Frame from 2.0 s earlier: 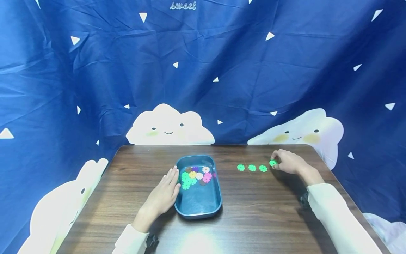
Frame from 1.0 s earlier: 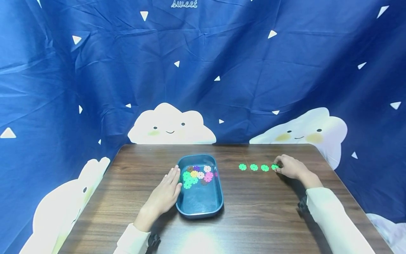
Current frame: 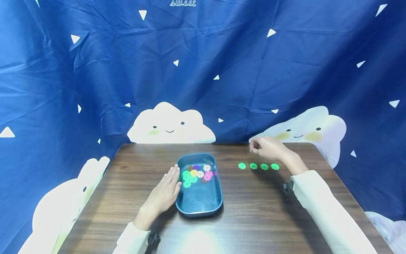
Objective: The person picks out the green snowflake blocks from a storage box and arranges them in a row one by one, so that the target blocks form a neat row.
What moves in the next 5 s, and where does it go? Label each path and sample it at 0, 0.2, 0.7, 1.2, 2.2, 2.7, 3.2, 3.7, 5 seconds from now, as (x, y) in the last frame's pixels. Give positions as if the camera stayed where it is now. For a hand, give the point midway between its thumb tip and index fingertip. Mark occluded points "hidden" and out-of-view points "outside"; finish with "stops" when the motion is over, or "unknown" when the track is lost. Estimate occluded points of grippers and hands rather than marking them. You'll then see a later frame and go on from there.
green snowflake block: (186, 174) (186, 174) (186, 174) (186, 174) (185, 174) (184, 175) (184, 172) (185, 168) (212, 159)
right hand: (256, 151) (239, 151) (206, 155) (190, 165) unknown

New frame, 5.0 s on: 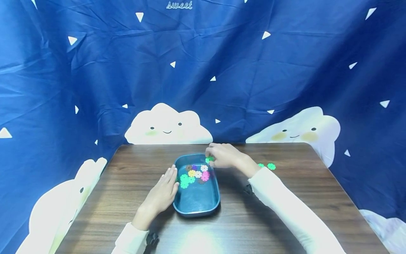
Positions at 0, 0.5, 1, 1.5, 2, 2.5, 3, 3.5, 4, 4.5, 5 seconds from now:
green snowflake block: (209, 159) (222, 158) (241, 154) (259, 156) (274, 160) (282, 164) stops
right hand: (213, 160) (226, 158) (245, 155) (263, 157) (278, 160) (285, 164) (286, 165) (285, 166) (285, 159) (258, 153) (221, 159)

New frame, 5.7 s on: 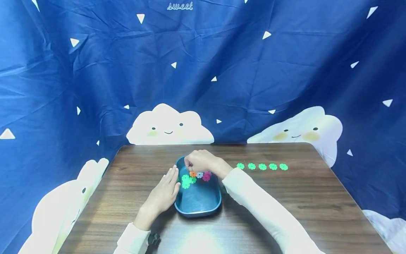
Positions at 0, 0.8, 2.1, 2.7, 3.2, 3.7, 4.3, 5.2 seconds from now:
green snowflake block: (186, 179) (183, 180) (184, 176) (191, 167) (202, 164) (215, 162) (229, 165) (243, 175)
right hand: (194, 168) (186, 180) (189, 174) (195, 169) (205, 166) (219, 163) (233, 166) (246, 176)

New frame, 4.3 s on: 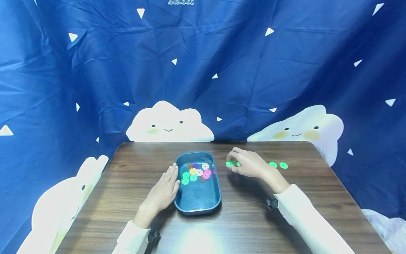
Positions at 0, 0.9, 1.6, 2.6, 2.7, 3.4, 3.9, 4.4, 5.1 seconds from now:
green snowflake block: (230, 164) (244, 174) (243, 180) stops
right hand: (234, 164) (247, 175) (246, 182) (246, 174) unknown

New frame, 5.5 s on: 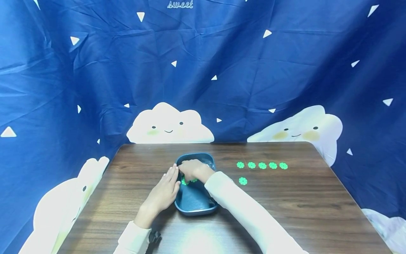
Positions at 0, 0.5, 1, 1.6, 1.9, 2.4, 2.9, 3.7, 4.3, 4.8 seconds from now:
green snowflake block: (184, 179) (184, 179) (184, 177) (188, 169) (193, 166) (206, 159) (223, 155) (246, 156) (256, 165) (257, 175)
right hand: (188, 179) (190, 180) (189, 176) (192, 170) (197, 167) (209, 161) (226, 156) (249, 158) (261, 166) (260, 176)

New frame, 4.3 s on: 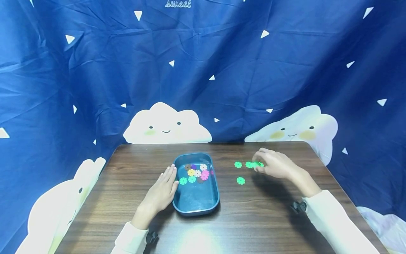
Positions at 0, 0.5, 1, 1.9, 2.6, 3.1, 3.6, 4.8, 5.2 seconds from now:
green snowflake block: (254, 164) (255, 174) (252, 179) stops
right hand: (259, 166) (258, 175) (255, 179) (255, 177) (235, 169) (214, 166) (197, 169) (188, 178) (187, 183)

